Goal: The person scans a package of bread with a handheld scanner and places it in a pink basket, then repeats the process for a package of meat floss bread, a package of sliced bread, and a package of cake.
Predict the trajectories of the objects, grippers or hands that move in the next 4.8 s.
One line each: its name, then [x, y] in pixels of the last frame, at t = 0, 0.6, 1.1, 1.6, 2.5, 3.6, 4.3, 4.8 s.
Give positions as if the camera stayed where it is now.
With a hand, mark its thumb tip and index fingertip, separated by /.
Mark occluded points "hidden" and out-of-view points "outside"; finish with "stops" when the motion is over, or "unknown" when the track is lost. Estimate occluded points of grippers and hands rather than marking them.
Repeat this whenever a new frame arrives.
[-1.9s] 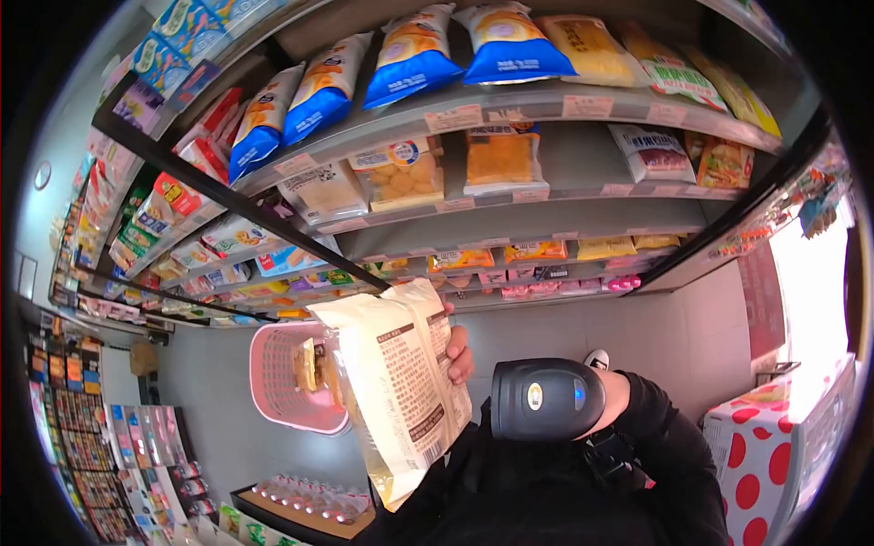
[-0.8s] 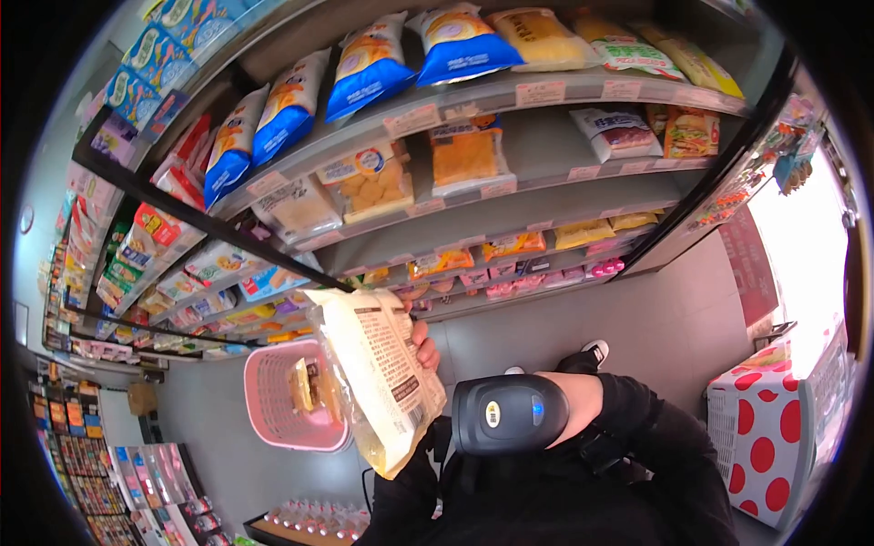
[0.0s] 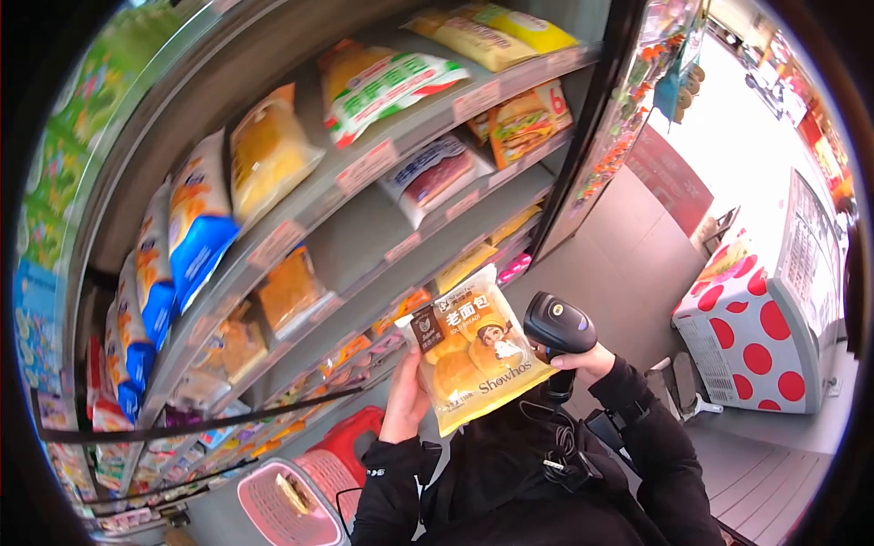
black handheld barcode scanner: [560, 325] [571, 212] [531, 199] [545, 221] [590, 264] [588, 265] [518, 344] [417, 441]
yellow Showhos bread package: [474, 349] [516, 209] [536, 192] [524, 192] stops
yellow Showhos bread package: [464, 266] [464, 266] [464, 266] [464, 266] [464, 266] [471, 280] [454, 372] [368, 418]
left hand: [415, 347]/[433, 337] [455, 200]/[461, 195] [470, 196]/[469, 195] [480, 242]/[479, 237] [443, 285]/[442, 284] [439, 277]/[439, 278] [418, 390]/[426, 375] [315, 431]/[339, 407]
right hand: [555, 366]/[542, 340] [569, 239]/[562, 217] [535, 218]/[526, 203] [550, 246]/[540, 224] [590, 293]/[584, 257] [596, 292]/[583, 265] [530, 376]/[511, 345] [433, 479]/[391, 426]

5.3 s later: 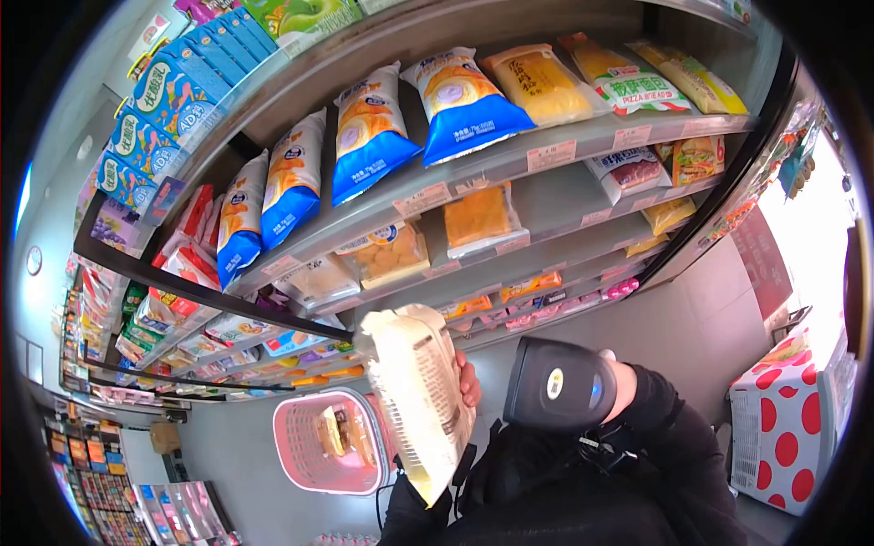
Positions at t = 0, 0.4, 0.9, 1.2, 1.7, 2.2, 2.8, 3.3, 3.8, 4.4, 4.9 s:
black handheld barcode scanner: [560, 386] [544, 411] [544, 412] [546, 399] [658, 323] [714, 260] [681, 236] [674, 228] [692, 249] [614, 320] [645, 337]
yellow Showhos bread package: [417, 399] [400, 378] [388, 369] [398, 373] [575, 321] [645, 254] [673, 218] stops
left hand: [418, 365]/[460, 361] [413, 342]/[452, 340] [400, 335]/[432, 327] [402, 340]/[436, 334] [528, 308]/[551, 308] [615, 240]/[622, 244] [632, 198]/[634, 195] [620, 201]/[618, 198] [622, 226]/[621, 222] [507, 338]/[514, 331] [497, 348]/[504, 344]
right hand: [563, 439]/[525, 381] [572, 448]/[538, 414] [571, 448]/[539, 417] [565, 438]/[536, 404] [648, 365]/[638, 322] [708, 286]/[704, 267] [688, 254]/[677, 226] [681, 246]/[671, 221] [704, 270]/[687, 251] [619, 351]/[608, 318] [626, 370]/[632, 336]

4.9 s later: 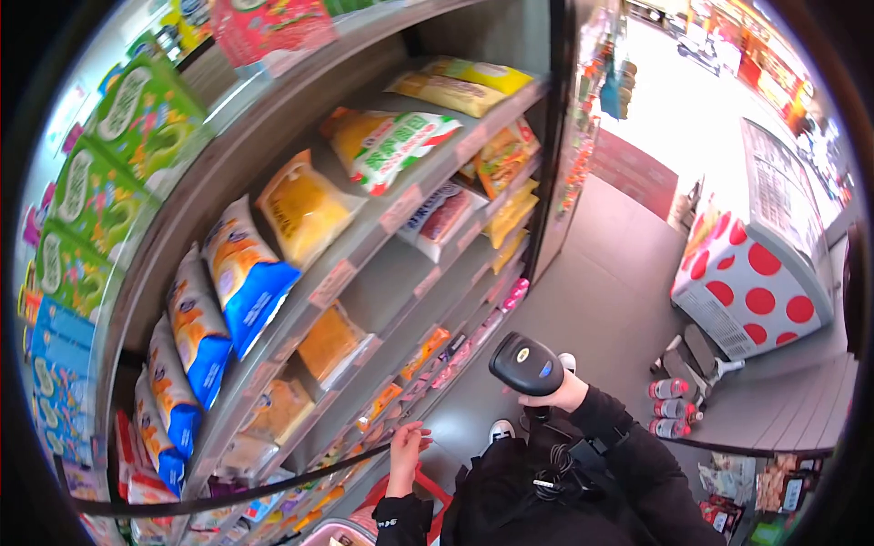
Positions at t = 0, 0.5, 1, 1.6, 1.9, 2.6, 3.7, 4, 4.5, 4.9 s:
black handheld barcode scanner: [527, 364] [579, 286] [579, 248] [582, 255] [558, 245] [571, 282] [459, 354] [441, 384] [459, 428] [491, 455]
yellow Showhos bread package: [508, 251] [508, 251] [508, 251] [508, 251] [508, 278] [522, 318] [405, 411] [407, 420] [418, 449] [361, 481]
left hand: [417, 432]/[421, 424] [462, 347]/[467, 342] [497, 269]/[503, 273] [490, 262]/[491, 259] [489, 287]/[487, 281] [495, 344]/[496, 331] [331, 466]/[351, 438] [349, 435]/[373, 419] [368, 423]/[389, 412] [360, 453]/[393, 442]
right hand: [524, 404]/[514, 370] [570, 316]/[564, 296] [580, 266]/[576, 256] [582, 270]/[578, 253] [554, 261]/[553, 255] [561, 301]/[561, 295] [449, 398]/[440, 363] [436, 428]/[429, 401] [456, 474]/[427, 436] [506, 484]/[479, 471]

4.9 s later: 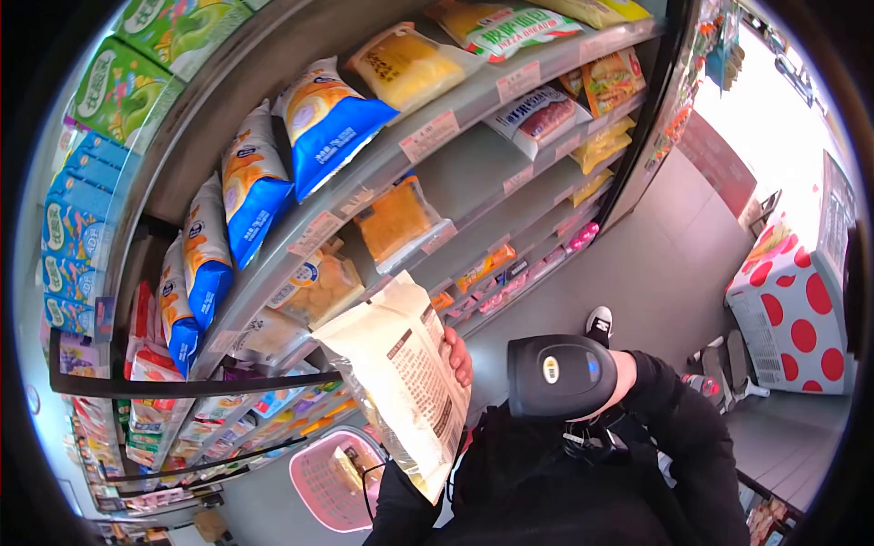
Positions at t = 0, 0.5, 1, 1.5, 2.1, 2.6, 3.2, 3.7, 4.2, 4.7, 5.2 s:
black handheld barcode scanner: [560, 377] [539, 407] [542, 409] [577, 358] [634, 243] [615, 189] [636, 203] [622, 241] [673, 240] [676, 210] [668, 211]
yellow Showhos bread package: [400, 382] [389, 372] [383, 382] [447, 376] [559, 267] [546, 193] [550, 186] stops
left hand: [409, 347]/[449, 342] [399, 334]/[426, 314] [386, 341]/[416, 323] [409, 329]/[435, 316] [504, 263]/[525, 263] [498, 185]/[498, 185] [495, 200]/[489, 198] [528, 283]/[534, 279] [569, 246]/[574, 247] [570, 197]/[570, 204] [564, 209]/[566, 211]
right hand: [565, 417]/[544, 393] [567, 441]/[532, 415] [569, 441]/[537, 418] [584, 410]/[556, 378] [630, 279]/[617, 242] [622, 209]/[610, 185] [644, 224]/[630, 202] [618, 270]/[614, 246] [664, 262]/[661, 244] [679, 226]/[672, 213] [673, 226]/[666, 213]

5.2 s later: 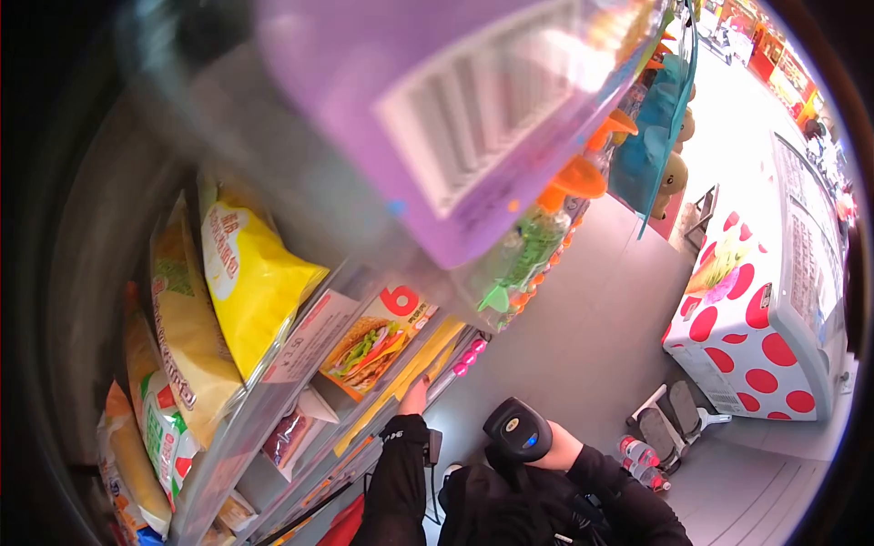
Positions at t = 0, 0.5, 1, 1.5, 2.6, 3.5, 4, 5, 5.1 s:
black handheld barcode scanner: [518, 430] [505, 433] [475, 517] outside outside outside outside [373, 460] [372, 453]
yellow Showhos bread package: [437, 366] [422, 425] [415, 545] outside outside outside outside [368, 411] [373, 410]
left hand: [420, 370]/[423, 370] [409, 449]/[405, 450] outside outside outside outside outside/[330, 541] [304, 424]/[310, 416] [306, 425]/[311, 418]
right hand: [519, 458]/[514, 431] [497, 462]/[499, 444] [461, 534]/[463, 521] outside outside outside outside [379, 486]/[364, 443] [378, 484]/[366, 434]

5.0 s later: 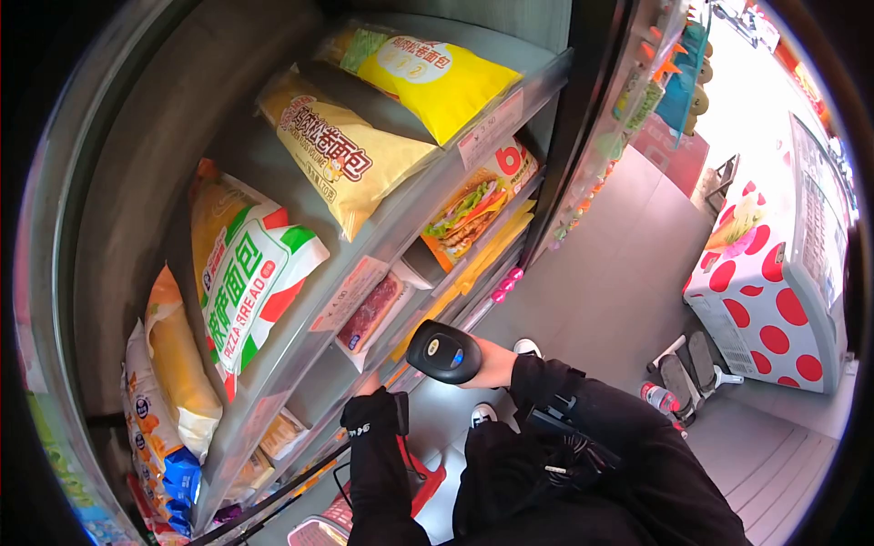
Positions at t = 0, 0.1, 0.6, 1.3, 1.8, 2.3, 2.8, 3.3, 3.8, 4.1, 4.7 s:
black handheld barcode scanner: [444, 352] [443, 346] [455, 395] [433, 444] [447, 405] [456, 369] [444, 366] [416, 368] [421, 438] [410, 501] [364, 527]
orange sliced bread package: [385, 387] [385, 387] [385, 387] [385, 387] [387, 389] [388, 392] [388, 391] [392, 391] [377, 448] [347, 501] [315, 528]
left hand: [356, 335]/[362, 328] [358, 336]/[363, 330] [369, 407]/[373, 397] [367, 461]/[373, 454] [375, 386]/[368, 381] [380, 388]/[377, 382] [373, 385]/[372, 382] [369, 392]/[368, 389] [375, 462]/[373, 453] [349, 513]/[342, 501] [323, 540]/[307, 519]
right hand: [449, 382]/[435, 336] [449, 378]/[436, 327] [461, 428]/[449, 394] [435, 465]/[434, 456] [449, 429]/[447, 421] [461, 393]/[458, 388] [417, 362]/[419, 353] [413, 383]/[412, 375] [434, 462]/[424, 445] [425, 525]/[403, 499] outside/[359, 527]

